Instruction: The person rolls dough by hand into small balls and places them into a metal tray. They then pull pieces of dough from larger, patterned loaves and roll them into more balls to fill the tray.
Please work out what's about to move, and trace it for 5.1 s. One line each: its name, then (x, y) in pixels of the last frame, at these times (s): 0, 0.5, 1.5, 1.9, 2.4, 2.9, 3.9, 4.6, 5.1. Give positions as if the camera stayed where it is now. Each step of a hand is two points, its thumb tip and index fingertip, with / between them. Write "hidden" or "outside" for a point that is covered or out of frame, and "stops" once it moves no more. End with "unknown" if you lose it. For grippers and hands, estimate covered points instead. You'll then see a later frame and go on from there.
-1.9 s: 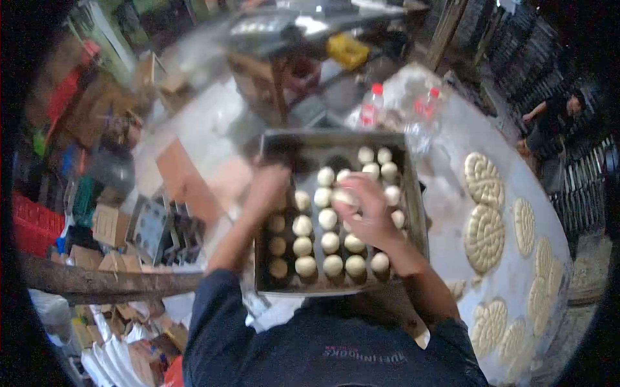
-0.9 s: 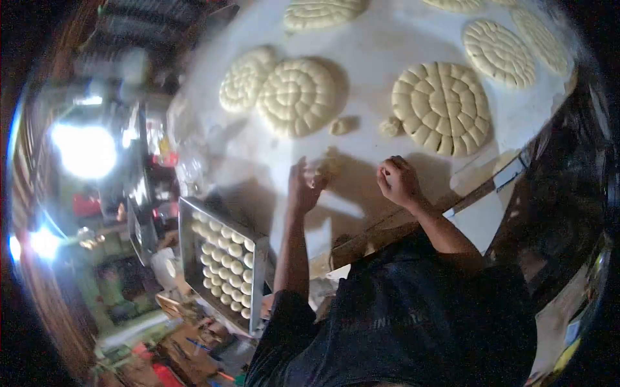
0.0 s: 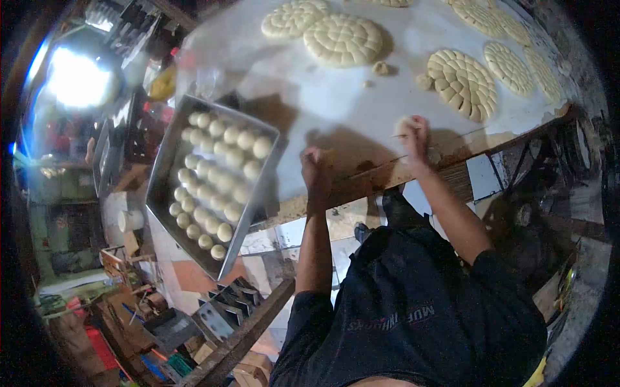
small dough ball: (324, 157) (345, 111) (262, 130) (220, 142) hidden hidden hidden hidden hidden
small dough ball: (404, 127) hidden hidden (377, 95) hidden hidden hidden hidden hidden
small dough ball: (424, 82) (424, 82) (424, 82) (422, 84) (418, 86) (415, 88) (421, 125) hidden hidden
left hand: (319, 152)/(320, 150) (354, 103)/(347, 102) (328, 117)/(332, 124) (218, 164)/(216, 142) (165, 170)/(152, 158) (289, 48)/(286, 27) (373, 96)/(366, 95) (353, 128)/(352, 123) (329, 133)/(325, 127)
right hand: (403, 121)/(409, 117) (383, 113)/(386, 106) (370, 95)/(371, 92) (364, 89)/(368, 95) (202, 124)/(193, 115) (415, 102)/(411, 91) (416, 132)/(415, 122) (415, 128)/(414, 123) (412, 107)/(411, 103)

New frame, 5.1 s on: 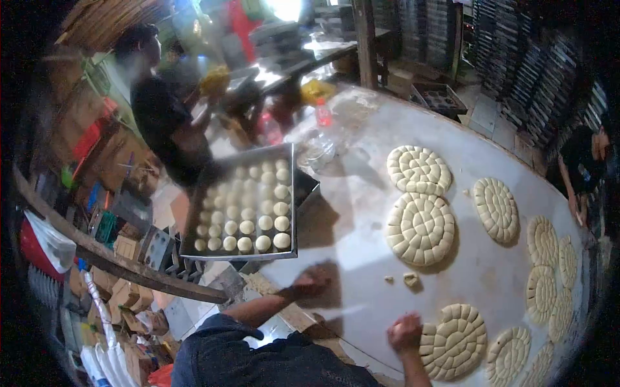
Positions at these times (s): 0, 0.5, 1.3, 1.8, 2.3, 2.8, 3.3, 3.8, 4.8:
left hand: (331, 277)/(335, 270) (316, 294)/(326, 287) (217, 178)/(220, 177) (208, 170)/(206, 163) (208, 321)/(207, 318) (205, 344)/(206, 346) (211, 296)/(214, 297) (199, 267)/(201, 266) (169, 260)/(173, 261)
right hand: (394, 322)/(397, 320) (382, 321)/(387, 319) (220, 182)/(218, 177) (394, 283)/(394, 285) (379, 305)/(381, 305) (247, 277)/(249, 276) (251, 312)/(252, 310) (266, 296)/(271, 298) (241, 269)/(246, 272)

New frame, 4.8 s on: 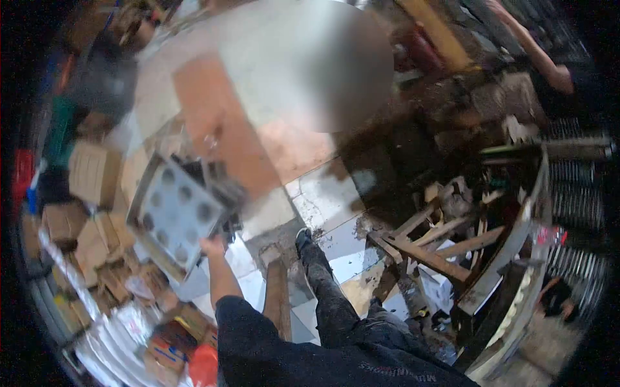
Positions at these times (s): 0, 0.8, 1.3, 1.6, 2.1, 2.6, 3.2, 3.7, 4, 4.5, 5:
metal tray with dark round stains: (174, 215) (536, 328) (509, 330) (500, 316) (507, 330) (514, 317) stops
left hand: (200, 231)/(207, 230) (469, 373)/(465, 367) (485, 376)/(485, 362) (482, 357)/(477, 351) (487, 381)/(486, 373) (489, 371)/(492, 364) (480, 353)/(482, 348) (482, 353)/(483, 350) (480, 342)/(479, 340) (485, 339)/(487, 336) (492, 338)/(493, 336)
right hand: (426, 324)/(426, 324) (404, 353)/(402, 353) (405, 354)/(402, 355) (417, 368)/(414, 368) (433, 370)/(432, 368) (463, 372)/(462, 373) (461, 370)/(458, 371) (476, 351)/(480, 347) (482, 358)/(481, 356) (475, 354)/(477, 352) (473, 357)/(476, 354)

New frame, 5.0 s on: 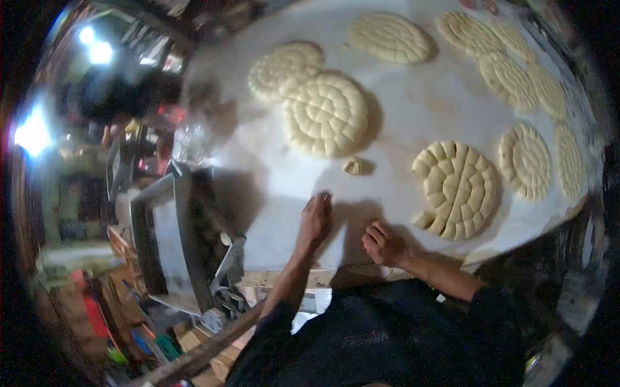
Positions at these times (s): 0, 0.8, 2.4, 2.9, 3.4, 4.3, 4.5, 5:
small dough ball: hidden hidden (381, 231) (387, 225) (393, 219) hidden hidden hidden
small dough ball: hidden hidden hidden hidden hidden hidden (423, 163) (357, 195)
left hand: (326, 202)/(326, 197) (283, 200)/(280, 195) (281, 226)/(279, 215) (277, 224)/(277, 222) (269, 297)/(263, 281) (337, 273)/(331, 235) (428, 164)/(420, 144) (355, 181)/(359, 178)
right hand: (368, 242)/(368, 234) (348, 191)/(353, 188) (378, 230)/(382, 219) (371, 200)/(370, 196) (371, 222)/(372, 222) (382, 240)/(386, 240) (411, 239)/(414, 241) (396, 236)/(402, 227)

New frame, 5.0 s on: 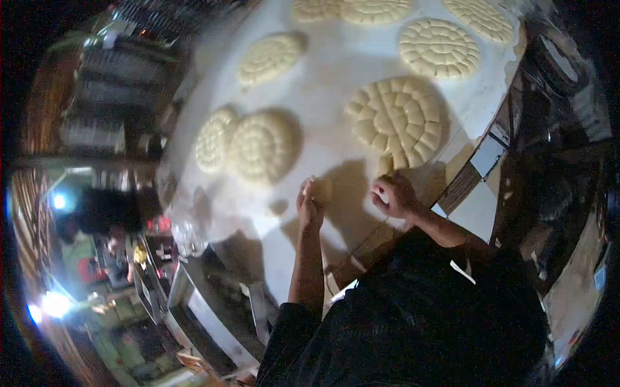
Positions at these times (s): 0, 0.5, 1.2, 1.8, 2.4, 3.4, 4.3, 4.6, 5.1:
small dough ball: (318, 190) (290, 262) hidden hidden (247, 347) hidden hidden hidden hidden
small dough ball: (382, 196) (347, 209) hidden hidden (291, 244) hidden (239, 341) stops
small dough ball: hidden hidden hidden hidden hidden (356, 119) (304, 238) (283, 263) hidden
small dough ball: hidden hidden hidden hidden hidden hidden (318, 227) (347, 209) (336, 207)
left hand: (306, 179)/(311, 176) (292, 257)/(287, 252) (327, 248)/(312, 243) (282, 244)/(278, 241) (255, 345)/(241, 337) (358, 132)/(353, 111) (300, 233)/(302, 228) (283, 256)/(286, 255) (298, 224)/(292, 220)
right hand: (370, 197)/(369, 186) (337, 217)/(341, 205) (355, 217)/(350, 211) (316, 185)/(312, 181) (275, 253)/(283, 250) (381, 190)/(384, 189) (306, 240)/(311, 226) (335, 218)/(338, 207) (325, 220)/(327, 210)

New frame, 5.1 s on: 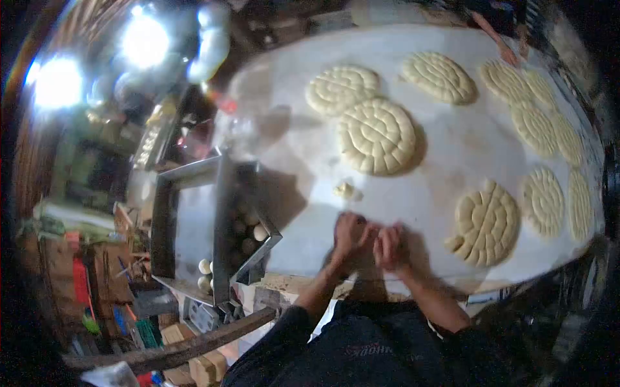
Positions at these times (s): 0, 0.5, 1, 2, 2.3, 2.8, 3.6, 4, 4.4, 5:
small dough ball: (393, 237) (387, 228) (380, 219) (193, 263) stops
small dough ball: hidden hidden hidden hidden hidden (492, 189) (346, 247) hidden hidden hidden
small dough ball: hidden hidden hidden hidden hidden (490, 266) (368, 253) (416, 261) (418, 254) (420, 244)
left hand: (362, 226)/(358, 217) (346, 221)/(345, 215) (352, 222)/(351, 213) (189, 287)/(170, 274) (403, 285)/(425, 246) (494, 194)/(493, 184) (346, 247)/(348, 237) (333, 224)/(328, 216) (351, 253)/(347, 240) (321, 233)/(318, 223)
right hand: (382, 240)/(390, 235) (380, 236)/(383, 232) (375, 216)/(378, 214) (224, 250)/(223, 246) (474, 254)/(476, 256) (491, 265)/(495, 262) (369, 250)/(380, 244) (412, 254)/(419, 251) (397, 261)/(399, 254) (409, 207)/(411, 204)

